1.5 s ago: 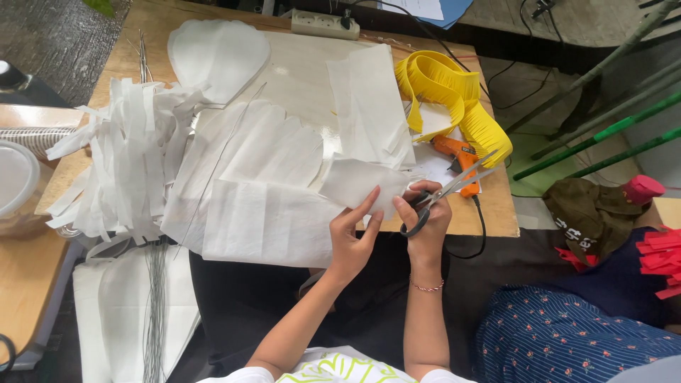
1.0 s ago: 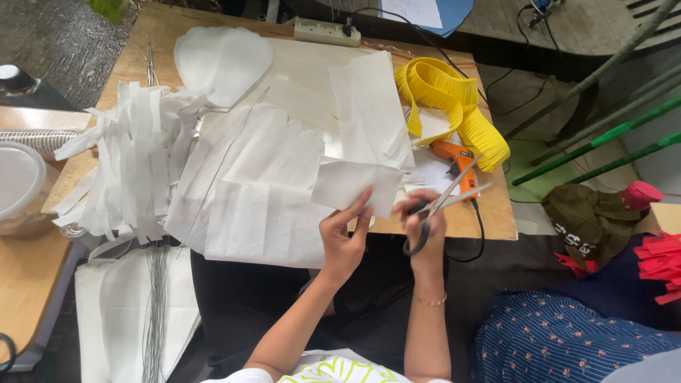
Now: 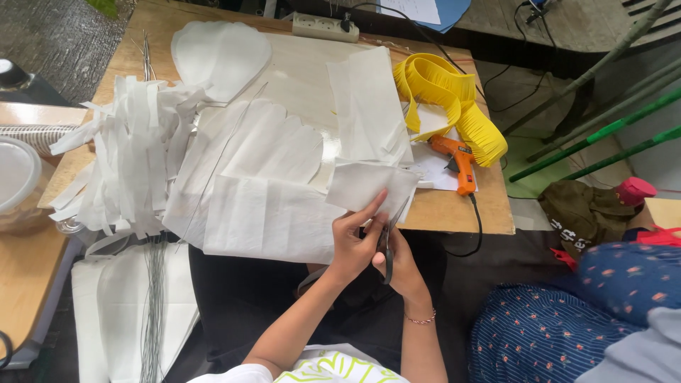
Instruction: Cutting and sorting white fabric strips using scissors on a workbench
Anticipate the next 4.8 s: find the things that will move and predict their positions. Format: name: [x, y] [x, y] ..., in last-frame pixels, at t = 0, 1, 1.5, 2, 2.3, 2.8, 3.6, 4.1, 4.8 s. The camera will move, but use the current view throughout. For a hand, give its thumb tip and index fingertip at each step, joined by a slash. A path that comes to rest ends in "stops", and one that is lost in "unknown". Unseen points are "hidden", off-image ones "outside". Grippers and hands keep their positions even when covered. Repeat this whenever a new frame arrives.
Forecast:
black-handled scissors: [387, 232] [393, 228] [396, 226] [400, 217] [399, 215] [399, 205] [405, 194] [434, 201] [380, 238]
left hand: [384, 219]/[380, 196] [390, 220]/[387, 195] [393, 223]/[390, 196] [391, 222]/[389, 196] [390, 219]/[388, 194] [388, 217]/[386, 193] [386, 219]/[386, 194] [383, 224]/[379, 196] [368, 215]/[362, 190]
right hand: [375, 254]/[369, 219] [379, 253]/[372, 241] [385, 248]/[373, 239] [390, 240]/[375, 227] [390, 235]/[379, 229] [391, 229]/[383, 195] [389, 215]/[389, 181] [390, 204]/[423, 183] [370, 261]/[365, 224]

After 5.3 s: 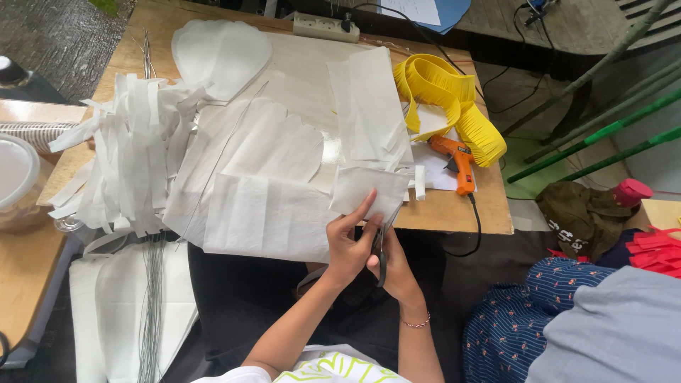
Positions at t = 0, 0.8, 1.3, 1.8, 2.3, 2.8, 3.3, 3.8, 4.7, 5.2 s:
black-handled scissors: [382, 238] [385, 235] [386, 232] [390, 228] [395, 224] [400, 218] [402, 214] [396, 203] [428, 196] [431, 198]
small folded white fabric piece: [369, 194] [373, 192] [374, 191] [378, 191] [381, 193] [385, 196] [382, 197] [371, 192] stops
left hand: [380, 219]/[370, 193] [381, 219]/[375, 194] [383, 218]/[375, 192] [393, 224]/[381, 190] [388, 223]/[383, 192] [389, 227]/[387, 196] [388, 225]/[387, 195] [381, 220]/[379, 190] [385, 223]/[377, 192] [373, 218]/[371, 193]
right hand: [370, 258]/[369, 214] [374, 254]/[374, 216] [372, 253]/[372, 208] [380, 252]/[385, 194] [386, 252]/[382, 211] [397, 242]/[405, 186] [397, 235]/[398, 183] [386, 221]/[380, 182] [389, 201]/[421, 177] [398, 206]/[419, 187]

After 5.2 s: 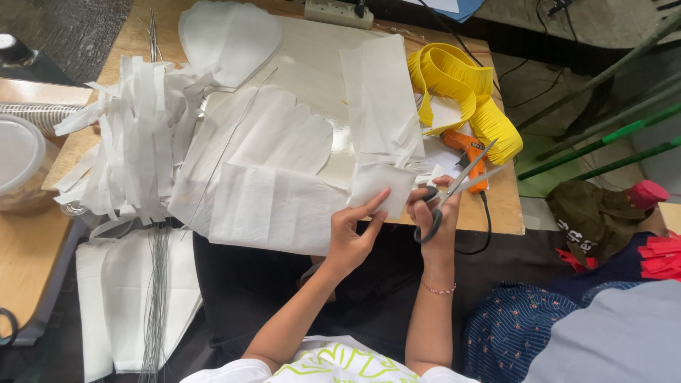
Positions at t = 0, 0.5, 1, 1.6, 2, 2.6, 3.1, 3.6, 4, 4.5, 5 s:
black-handled scissors: [446, 195] [396, 232] [392, 232] [394, 227] [399, 223] [404, 214] [402, 205] [407, 199] [411, 193] [433, 188] [438, 182]
left hand: [385, 213]/[384, 188] [392, 215]/[388, 189] [389, 216]/[385, 189] [393, 220]/[385, 187] [397, 218]/[393, 189] [394, 216]/[395, 190] [392, 214]/[392, 187] [394, 216]/[395, 189] [396, 218]/[399, 190] [388, 213]/[383, 180] [392, 219]/[389, 185]
right hand: [411, 202]/[434, 182] [379, 259]/[393, 196] [383, 255]/[387, 204] [383, 259]/[386, 207] [393, 255]/[397, 195] [396, 244]/[401, 189] [396, 231]/[401, 180] [403, 224]/[401, 181] [408, 221]/[403, 174] [398, 196]/[434, 168] [400, 195]/[433, 164]

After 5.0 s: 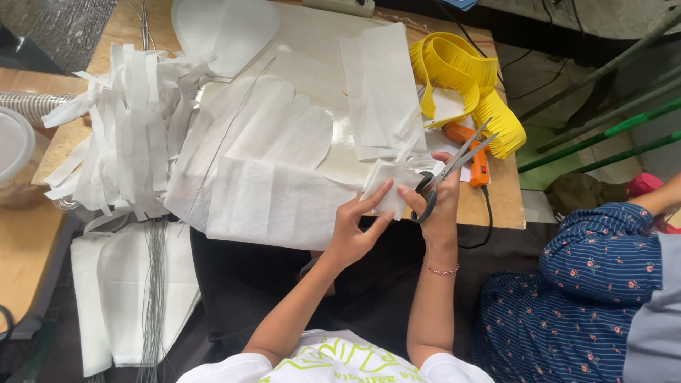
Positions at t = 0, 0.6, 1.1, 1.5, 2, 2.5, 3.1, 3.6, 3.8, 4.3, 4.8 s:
black-handled scissors: [439, 177] [404, 225] [396, 232] [401, 230] [397, 227] [398, 219] [407, 216] [410, 214] [411, 211] [413, 203] [410, 184]
small folded white fabric piece: [390, 188] [391, 182] [404, 190] [408, 189] [400, 187] [399, 186] [403, 188] [404, 190] [406, 191] [400, 187] [395, 174]
left hand: [393, 214]/[389, 179] [383, 206]/[384, 175] [389, 212]/[397, 184] [397, 216]/[399, 185] [392, 215]/[388, 185] [394, 218]/[388, 182] [402, 213]/[397, 179] [404, 219]/[401, 186] [405, 222]/[400, 187] [400, 214]/[403, 183] [392, 201]/[390, 170]
right hand: [401, 190]/[435, 158] [394, 252]/[403, 200] [385, 252]/[403, 194] [392, 250]/[412, 189] [388, 248]/[407, 190] [388, 250]/[387, 209] [399, 243]/[416, 184] [400, 239]/[406, 185] [404, 239]/[414, 184] [405, 227]/[405, 175] [403, 207]/[397, 161]

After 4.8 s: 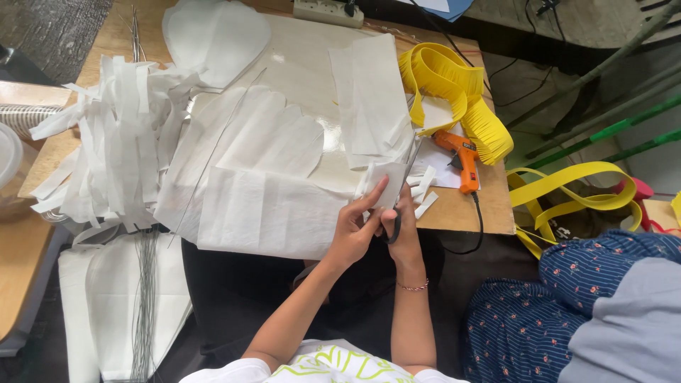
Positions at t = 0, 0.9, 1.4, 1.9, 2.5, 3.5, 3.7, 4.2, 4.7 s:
black-handled scissors: [400, 194] [442, 195] [438, 202] [413, 227] [411, 227] [410, 225] [412, 228] [420, 231] [419, 225]
small folded white fabric piece: [385, 184] [395, 200] [390, 190] [412, 189] [412, 188] [414, 193] [415, 200] [422, 206] [421, 208]
left hand: [383, 210]/[381, 180] [388, 223]/[395, 205] [381, 210]/[391, 185] [399, 211]/[411, 183] [399, 208]/[413, 180] [402, 213]/[414, 173] [405, 219]/[421, 181] [407, 226]/[425, 187] [409, 229]/[426, 190]
right hand: [393, 217]/[388, 171] [402, 201]/[435, 185] [413, 230]/[426, 189] [401, 256]/[406, 194] [397, 255]/[398, 202] [394, 250]/[401, 204] [404, 258]/[402, 205] [410, 262]/[412, 194] [406, 253]/[412, 192]

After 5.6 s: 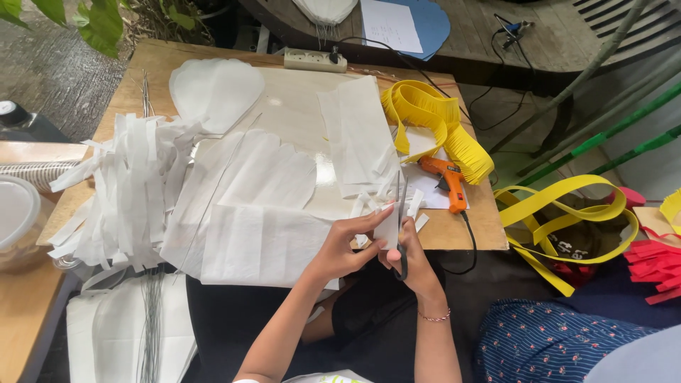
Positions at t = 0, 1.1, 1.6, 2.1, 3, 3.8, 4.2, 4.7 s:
black-handled scissors: [400, 228] [429, 205] [425, 209] [392, 272] [391, 263] [392, 261] [392, 257] [396, 251]
left hand: [386, 244]/[394, 203] [370, 226]/[373, 211] [379, 233]/[377, 216] [373, 238]/[373, 211] [378, 243]/[376, 206] [383, 245]/[383, 202] [384, 244]/[384, 200] [379, 228]/[371, 197]
right hand: [395, 253]/[390, 223] [385, 219]/[413, 203] [383, 225]/[410, 206] [382, 291]/[376, 260] [371, 290]/[376, 263] [385, 289]/[377, 276] [383, 283]/[379, 273] [379, 274]/[383, 265]

